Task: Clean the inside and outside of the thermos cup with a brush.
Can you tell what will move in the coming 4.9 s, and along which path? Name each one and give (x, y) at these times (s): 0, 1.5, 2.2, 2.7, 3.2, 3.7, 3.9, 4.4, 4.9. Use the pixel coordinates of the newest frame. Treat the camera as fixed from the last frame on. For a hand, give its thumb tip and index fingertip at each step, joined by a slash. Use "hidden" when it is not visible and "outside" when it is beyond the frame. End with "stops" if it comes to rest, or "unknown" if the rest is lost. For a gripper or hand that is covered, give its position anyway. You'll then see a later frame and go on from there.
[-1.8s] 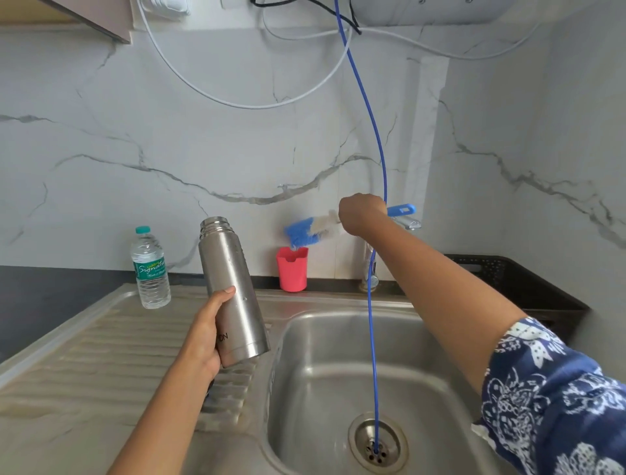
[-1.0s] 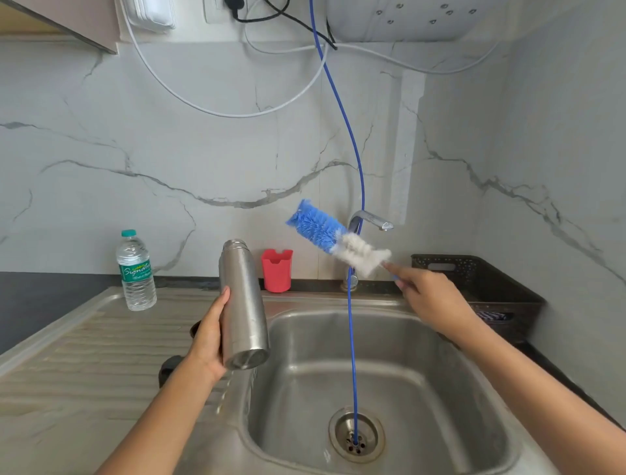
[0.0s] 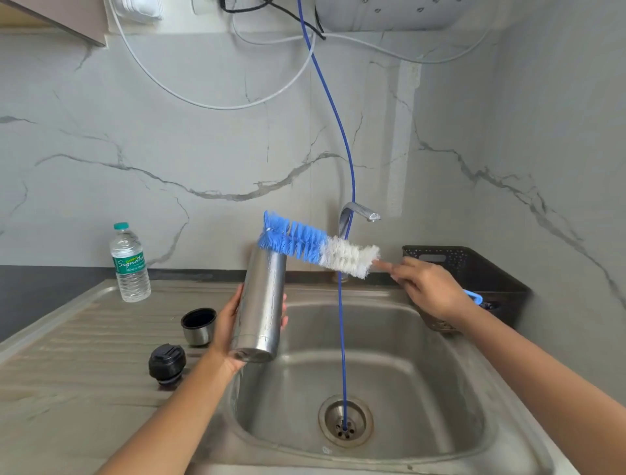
stainless steel thermos bottle: (261, 299) (260, 297) (258, 306) (255, 299) (252, 302) (256, 312) (256, 306) (250, 306) (252, 312)
blue and white bottle brush: (350, 258) (349, 307) (338, 281) (347, 316) (347, 319) (340, 296) (353, 321) (344, 326) (334, 289)
left hand: (254, 285)/(284, 291) (249, 292)/(274, 299) (254, 292)/(284, 288) (252, 291)/(280, 294) (240, 286)/(282, 289) (239, 288)/(279, 290) (245, 294)/(282, 295) (253, 286)/(286, 285) (238, 287)/(279, 290)
right hand: (400, 276)/(373, 258) (413, 314)/(376, 298) (393, 293)/(362, 276) (413, 321)/(374, 306) (414, 323)/(375, 310) (400, 304)/(366, 295) (419, 324)/(379, 312) (408, 331)/(371, 317) (386, 300)/(358, 288)

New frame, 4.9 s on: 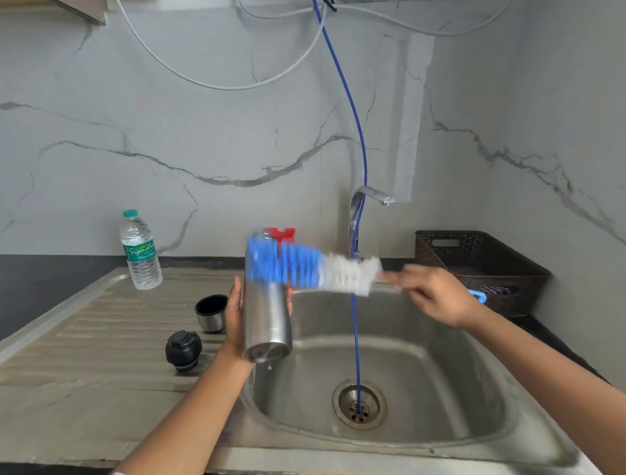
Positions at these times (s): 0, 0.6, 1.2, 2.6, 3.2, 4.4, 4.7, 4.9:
stainless steel thermos bottle: (267, 299) (270, 299) (262, 299) (288, 272) (281, 276) (267, 276) (273, 276) (260, 272)
blue and white bottle brush: (350, 274) (351, 279) (350, 287) (374, 323) (375, 324) (368, 332) (373, 323) (383, 333)
left hand: (253, 274)/(293, 276) (257, 276)/(289, 276) (243, 282)/(264, 280) (307, 277)/(281, 256) (301, 280)/(275, 260) (286, 281)/(260, 262) (295, 281)/(267, 261) (283, 277)/(254, 258)
right hand: (404, 286)/(375, 274) (400, 288)/(376, 281) (396, 297)/(383, 299) (409, 328)/(391, 321) (415, 323)/(395, 323) (409, 333)/(392, 334) (413, 330)/(396, 328) (428, 342)/(411, 341)

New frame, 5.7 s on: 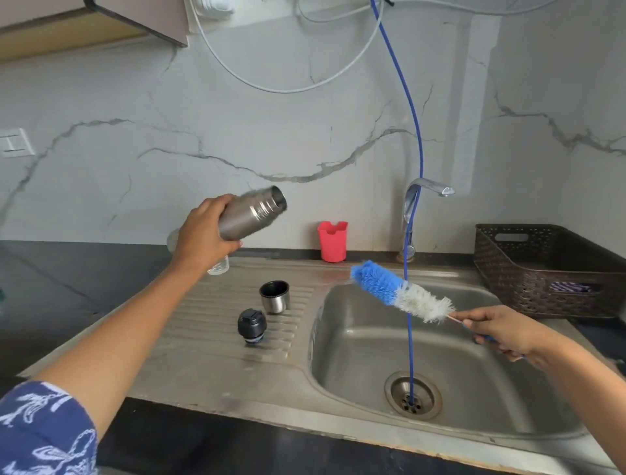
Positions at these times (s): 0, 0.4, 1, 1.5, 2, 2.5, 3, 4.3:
stainless steel thermos bottle: (233, 219) (228, 230) (309, 242) (311, 242) (225, 221) (219, 261) (223, 261) (225, 259)
blue and white bottle brush: (424, 304) (435, 308) (444, 311) (443, 314) (439, 317) (390, 315) (367, 313) (372, 315)
left hand: (243, 245)/(233, 198) (219, 255)/(249, 225) (298, 249)/(328, 246) (303, 245)/(330, 246) (215, 237)/(246, 227) (202, 269)/(224, 267) (205, 264)/(233, 263) (233, 274)/(262, 255)
right hand: (465, 322)/(448, 315) (474, 327)/(458, 321) (485, 330)/(468, 323) (484, 332)/(466, 325) (480, 334)/(462, 326) (424, 335)/(409, 329) (396, 340)/(382, 327) (399, 339)/(386, 325)

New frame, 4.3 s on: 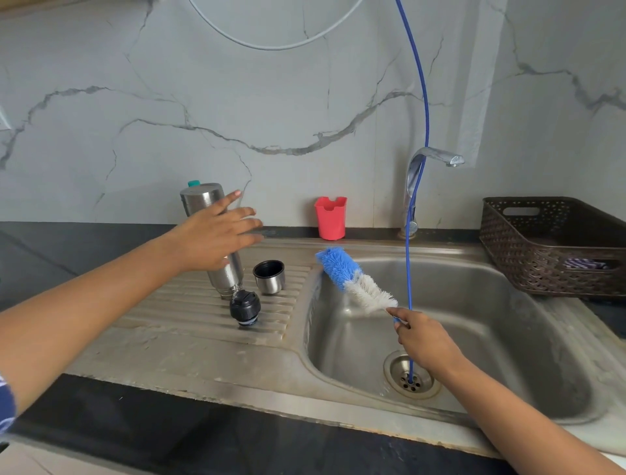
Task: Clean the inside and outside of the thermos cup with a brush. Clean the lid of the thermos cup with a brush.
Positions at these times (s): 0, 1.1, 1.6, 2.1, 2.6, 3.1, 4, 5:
blue and white bottle brush: (372, 295) (389, 246) (368, 173) (350, 175) (359, 155) (362, 152) (446, 251) (419, 274)
steel cup lid with black lining: (269, 277) (303, 243) (307, 261) (306, 257) (312, 259) (311, 264) (323, 268) (334, 274)
left hand: (224, 254)/(254, 233) (308, 223)/(311, 239) (300, 244)/(315, 262) (293, 243)/(314, 260) (304, 245)/(312, 259) (301, 250)/(313, 261) (311, 251)/(330, 269) (338, 254)/(340, 273)
right hand: (400, 320)/(386, 305) (424, 270)/(407, 254) (398, 157)/(395, 158) (365, 154)/(367, 152) (379, 125)/(380, 123) (391, 124)/(390, 125) (517, 267)/(482, 244) (498, 270)/(460, 262)

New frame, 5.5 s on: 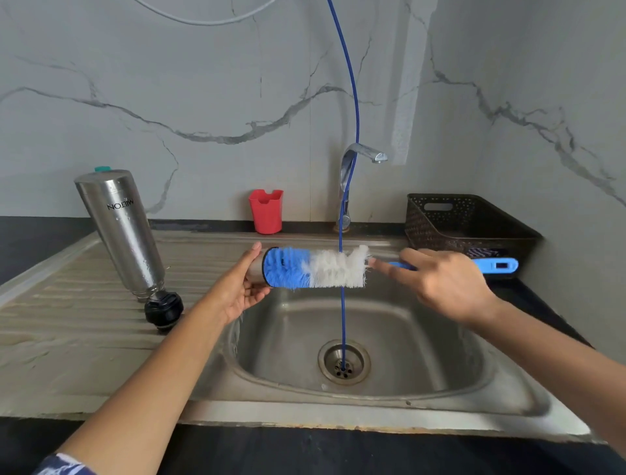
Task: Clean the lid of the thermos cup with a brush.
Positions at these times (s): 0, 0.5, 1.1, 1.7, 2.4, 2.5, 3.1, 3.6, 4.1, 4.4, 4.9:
blue and white bottle brush: (342, 267) (343, 271) (348, 272) (370, 287) (376, 261) (363, 270) (364, 275) (346, 283) (345, 282) (340, 276) (333, 276)
steel cup lid with black lining: (259, 267) (259, 268) (262, 272) (275, 277) (271, 270) (269, 271) (274, 269) (267, 269) (268, 262) (271, 257) (264, 259)
left hand: (263, 245)/(271, 267) (267, 244)/(268, 264) (269, 251)/(275, 270) (275, 289)/(277, 258) (271, 266)/(269, 253) (270, 268)/(267, 253) (273, 261)/(268, 260) (267, 257)/(269, 255) (268, 246)/(273, 247) (262, 242)/(272, 249) (254, 243)/(264, 244)
right hand: (409, 269)/(378, 258) (404, 272)/(376, 265) (414, 268)/(383, 260) (418, 290)/(397, 292) (425, 282)/(404, 264) (417, 293)/(389, 273) (418, 298)/(388, 280) (392, 312)/(367, 288) (388, 310)/(365, 284) (380, 307)/(359, 279) (370, 302)/(351, 277)

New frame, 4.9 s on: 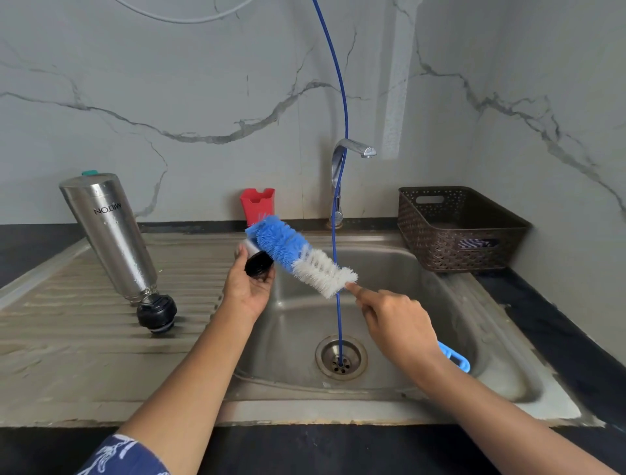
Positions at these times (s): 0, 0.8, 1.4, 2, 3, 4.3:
left hand: (246, 242)/(256, 243) (255, 245)/(262, 248) (244, 245)/(265, 250) (243, 248)/(264, 253) (247, 243)/(265, 249) (239, 254)/(268, 260)
right hand: (362, 297)/(343, 273) (362, 309)/(342, 285) (365, 310)/(346, 288) (365, 310)/(347, 289) (361, 309)/(344, 288) (369, 286)/(349, 275)

